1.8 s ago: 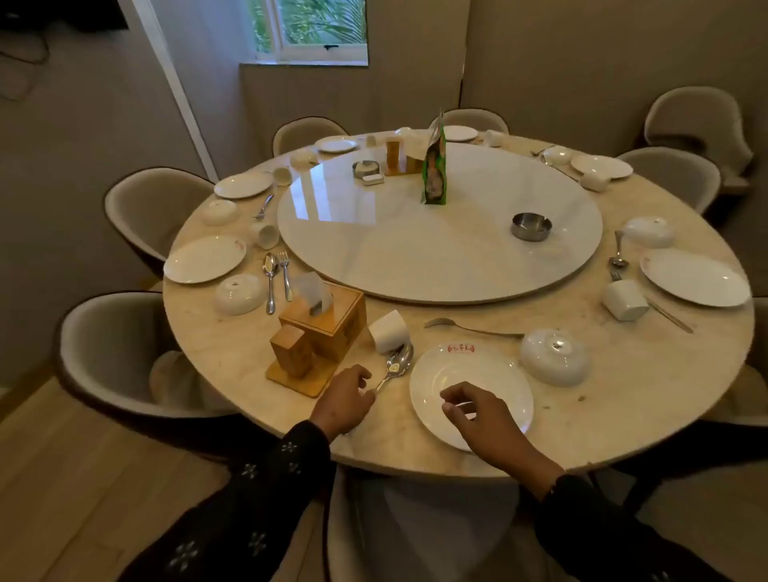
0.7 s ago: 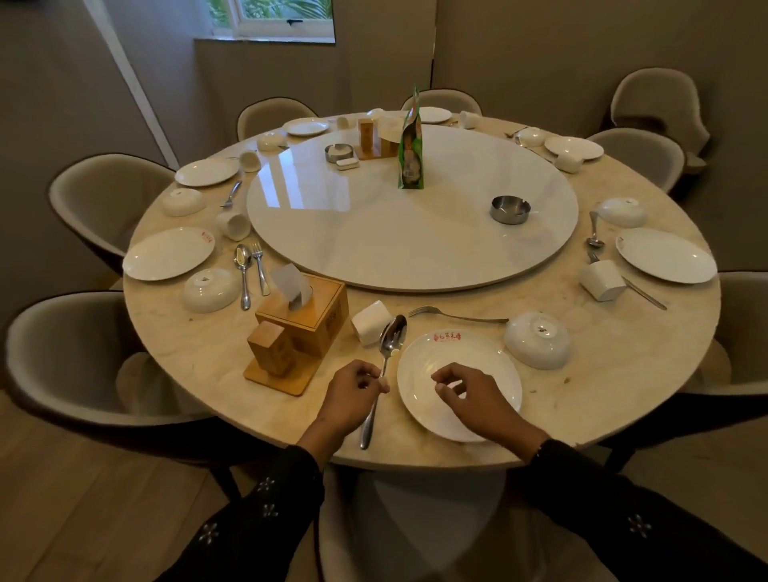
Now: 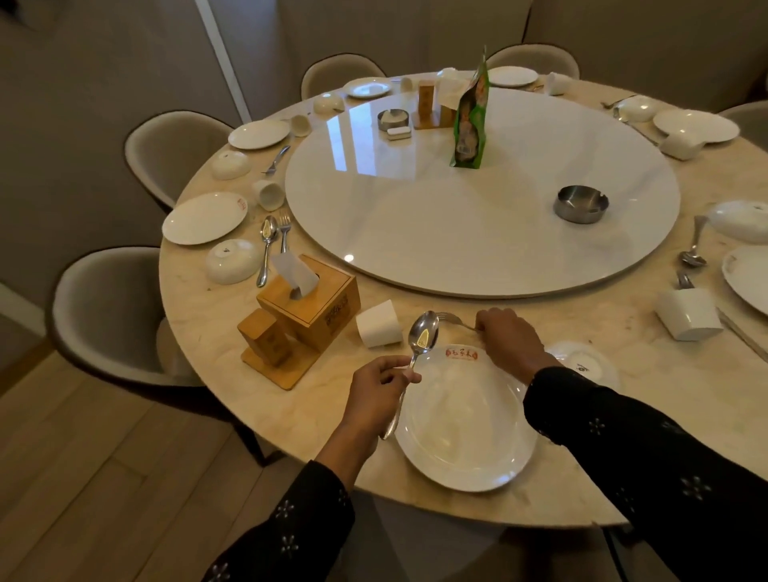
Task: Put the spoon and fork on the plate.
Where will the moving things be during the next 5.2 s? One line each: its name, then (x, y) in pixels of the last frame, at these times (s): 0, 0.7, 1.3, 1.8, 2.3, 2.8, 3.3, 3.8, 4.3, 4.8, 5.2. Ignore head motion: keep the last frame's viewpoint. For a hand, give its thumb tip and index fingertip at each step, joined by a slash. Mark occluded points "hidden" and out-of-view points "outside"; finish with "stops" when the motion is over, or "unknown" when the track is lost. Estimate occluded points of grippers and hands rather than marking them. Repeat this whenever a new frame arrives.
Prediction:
metal spoon: (409, 368) (441, 412) (449, 432) (450, 437) (453, 429) stops
metal fork: (476, 329) (479, 414) (479, 435) stops
small white cup: (379, 324) (379, 324) (379, 324) (379, 324) (379, 324) (379, 324) (379, 324) (385, 324) (392, 327) (384, 342) (381, 341)
left hand: (409, 369)/(408, 355) (447, 421)/(441, 403) (451, 444)/(443, 415) (446, 439)/(438, 414) (397, 421)/(385, 392) (401, 418)/(393, 388) (382, 360)/(375, 337) (387, 347)/(392, 299) (390, 354)/(390, 297) (378, 364)/(388, 317) (378, 369)/(383, 311)
right hand: (489, 330)/(481, 332) (477, 414)/(479, 411) (475, 433)/(481, 424) (478, 433)/(488, 424) (522, 451)/(544, 418) (526, 442)/(535, 405) (489, 422)/(488, 378) (488, 423)/(488, 389) stops

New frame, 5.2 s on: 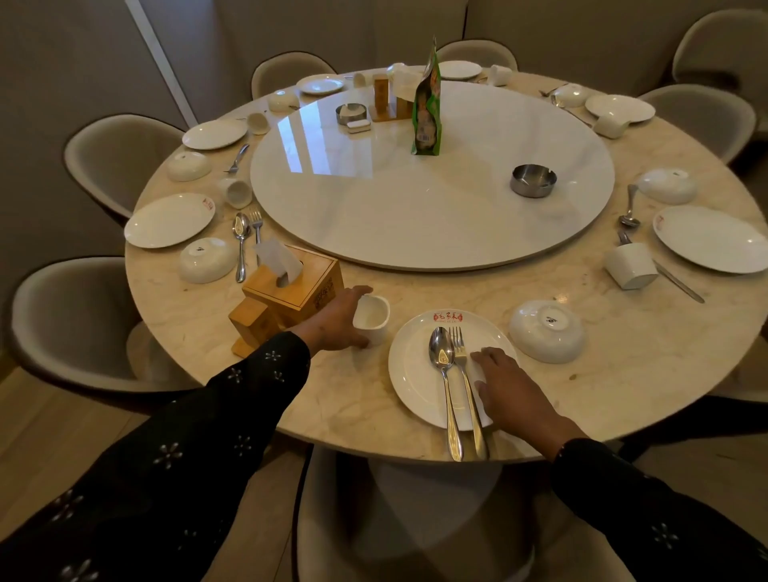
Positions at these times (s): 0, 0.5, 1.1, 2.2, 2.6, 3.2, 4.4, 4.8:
white bowl: (546, 330) (546, 330) (549, 329) (559, 323) (582, 334) (556, 317) (560, 353) (561, 352)
left hand: (371, 342)/(369, 289) (469, 333)/(463, 306) (550, 324)/(536, 310) (581, 291)/(564, 286) (626, 328)/(614, 317) (535, 309)/(529, 297) (420, 341)/(414, 336) (400, 365)/(375, 346)
right hand: (477, 378)/(473, 346) (518, 358)/(516, 343) (581, 352)/(591, 333) (604, 302)/(582, 322) (609, 291)/(569, 323) (595, 303)/(578, 296) (594, 357)/(593, 352) (586, 371)/(595, 353)

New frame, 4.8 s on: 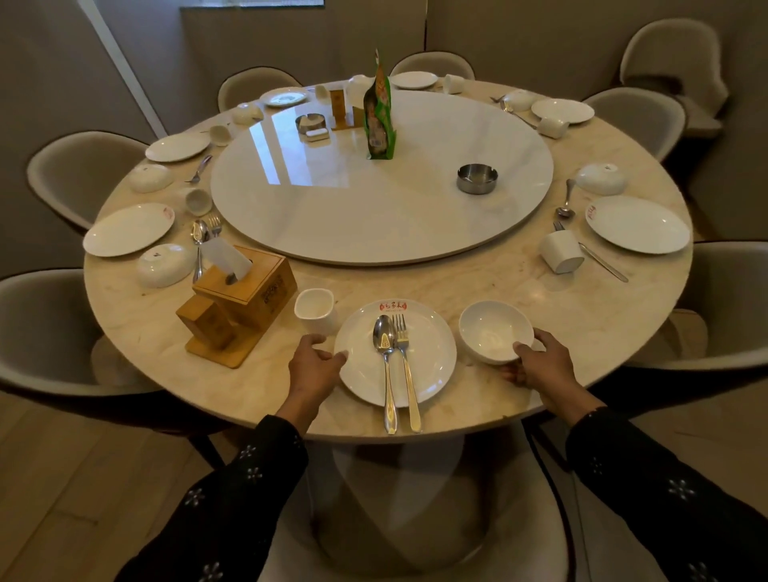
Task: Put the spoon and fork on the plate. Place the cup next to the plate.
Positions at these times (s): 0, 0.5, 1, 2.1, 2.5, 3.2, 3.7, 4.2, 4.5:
left hand: (344, 351)/(321, 335) (339, 359)/(331, 337) (338, 360)/(331, 338) (634, 286)/(629, 284) (728, 309)/(723, 311) (669, 236)/(667, 240) (626, 226)/(625, 226) (636, 229)/(636, 231) (601, 222)/(588, 218)
right hand: (516, 347)/(526, 330) (513, 350)/(526, 333) (510, 348)/(521, 332) (740, 300)/(725, 295) outside (697, 234)/(693, 238) (639, 212)/(634, 214) (641, 219)/(627, 217) (641, 233)/(612, 221)

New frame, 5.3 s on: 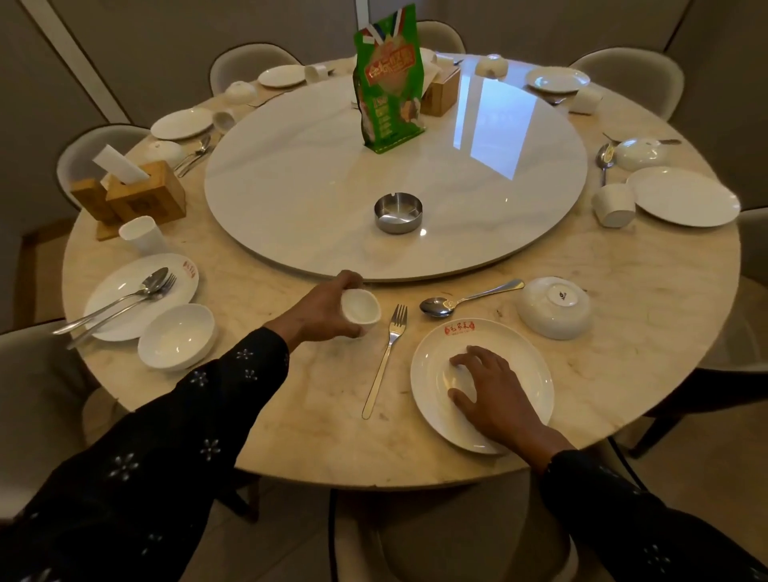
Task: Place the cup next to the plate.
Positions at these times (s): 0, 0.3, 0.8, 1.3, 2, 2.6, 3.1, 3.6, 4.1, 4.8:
metal fork: (385, 359) (385, 359) (385, 359) (388, 360) (394, 373) (421, 365) (438, 332) (483, 390) (482, 410) (502, 360)
metal spoon: (469, 299) (469, 299) (469, 299) (469, 299) (469, 299) (468, 302) (489, 268) (526, 392) (516, 408) (545, 415)
left hand: (365, 333)/(361, 284) (359, 328)/(368, 275) (358, 333)/(347, 271) (392, 364)/(383, 362) (399, 378)/(399, 373) (426, 369)/(420, 364) (438, 339)/(436, 335) (488, 398)/(475, 389) (483, 417)/(477, 409) (543, 324)/(530, 324)
right hand: (449, 390)/(452, 356) (448, 389)/(452, 357) (445, 388)/(451, 357) (445, 391)/(451, 360) (471, 316)/(465, 309) (466, 300)/(463, 297) (487, 274)/(484, 270) (509, 382)/(514, 365) (500, 398)/(504, 383) (590, 324)/(587, 320)

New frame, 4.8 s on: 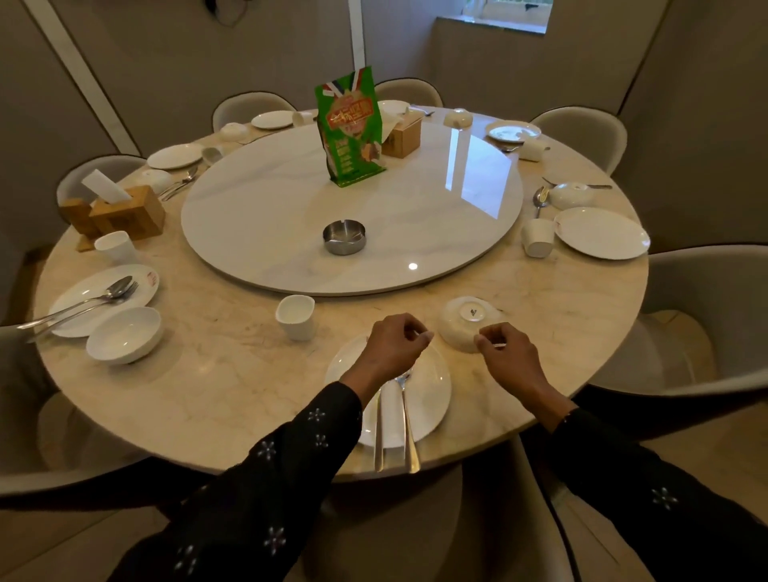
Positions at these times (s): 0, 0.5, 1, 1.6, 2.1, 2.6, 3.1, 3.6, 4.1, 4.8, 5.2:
small white cup: (296, 317) (296, 317) (296, 317) (296, 317) (296, 317) (296, 317) (296, 317) (296, 317) (296, 317) (300, 314) (310, 328)
white bowl: (469, 323) (469, 323) (478, 321) (490, 331) (479, 349) (480, 350) (484, 356) (485, 363) stops
left hand: (432, 330)/(425, 332) (467, 313)/(445, 304) (475, 302)/(469, 295) (473, 308)/(454, 297) (455, 343)/(444, 333) (321, 378)/(305, 368) (328, 393)/(326, 378) (329, 400)/(324, 383) (304, 362)/(290, 359) (304, 335)/(297, 285) (319, 349)/(310, 304)
right hand: (477, 333)/(481, 331) (481, 319)/(495, 308) (511, 302)/(493, 320) (521, 322)/(510, 321) (512, 336)/(505, 335) (511, 346)/(511, 344) (512, 361)/(517, 346) (514, 370)/(521, 354) (424, 354)/(430, 322) (376, 373)/(391, 340) (375, 374)/(390, 341)

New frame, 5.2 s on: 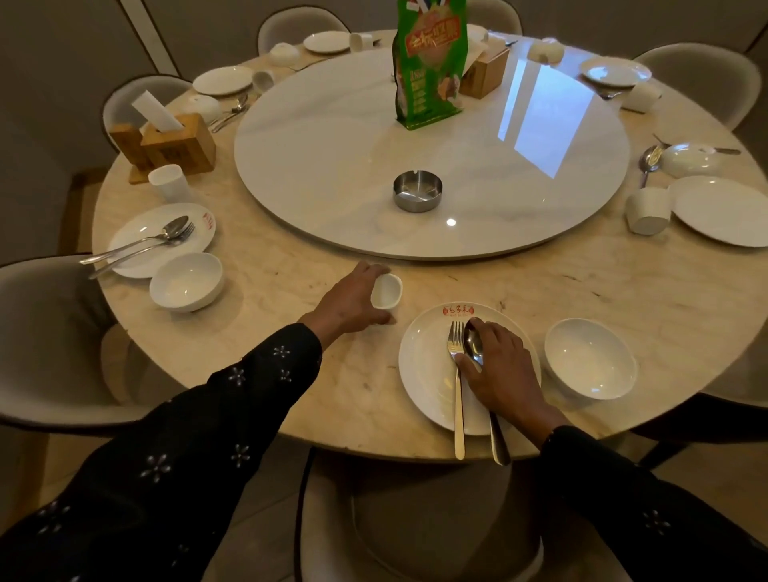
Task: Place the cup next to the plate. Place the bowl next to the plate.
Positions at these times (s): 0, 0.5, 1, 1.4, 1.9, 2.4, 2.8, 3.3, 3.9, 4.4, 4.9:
small white cup: (385, 294) (382, 307) (380, 312) stops
left hand: (395, 319)/(386, 266) (390, 333)/(382, 280) (389, 343)/(379, 272) (374, 294)/(365, 228) (628, 374)/(620, 299) outside outside outside outside/(737, 206) (751, 236)/(730, 223) (706, 196)/(688, 179)
right hand: (456, 352)/(473, 317) (454, 352)/(473, 317) (463, 349)/(481, 312) (544, 327)/(570, 291) (741, 379)/(764, 342) outside outside outside outside/(754, 195) (764, 219)/(736, 207) (754, 220)/(725, 208)

